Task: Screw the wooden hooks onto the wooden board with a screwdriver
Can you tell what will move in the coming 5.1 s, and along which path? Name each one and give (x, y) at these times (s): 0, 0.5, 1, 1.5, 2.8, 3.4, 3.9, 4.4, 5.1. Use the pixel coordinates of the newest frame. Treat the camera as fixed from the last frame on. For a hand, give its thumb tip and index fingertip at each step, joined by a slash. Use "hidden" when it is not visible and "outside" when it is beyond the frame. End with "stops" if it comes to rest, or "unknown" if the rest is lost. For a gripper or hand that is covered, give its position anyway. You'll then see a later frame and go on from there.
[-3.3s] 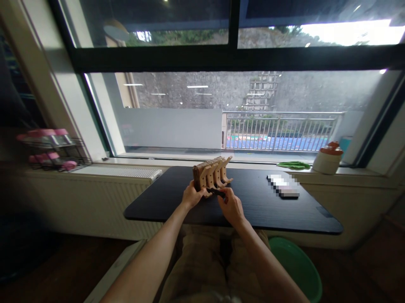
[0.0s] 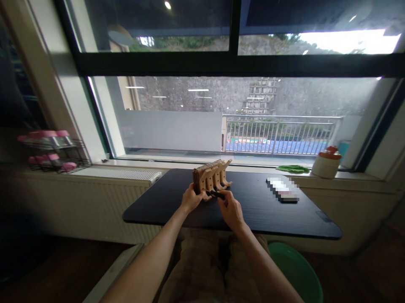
black-handled screwdriver: (218, 194) (217, 196) (218, 196) (217, 196) (283, 182) (224, 194) (222, 193) (224, 192) (219, 194)
right hand: (221, 200)/(221, 194) (220, 200)/(220, 194) (221, 199)/(221, 195) (219, 200)/(221, 195) (284, 186)/(283, 184) (228, 197)/(227, 196) (223, 195)/(223, 193) (225, 196)/(223, 191) (221, 198)/(219, 193)

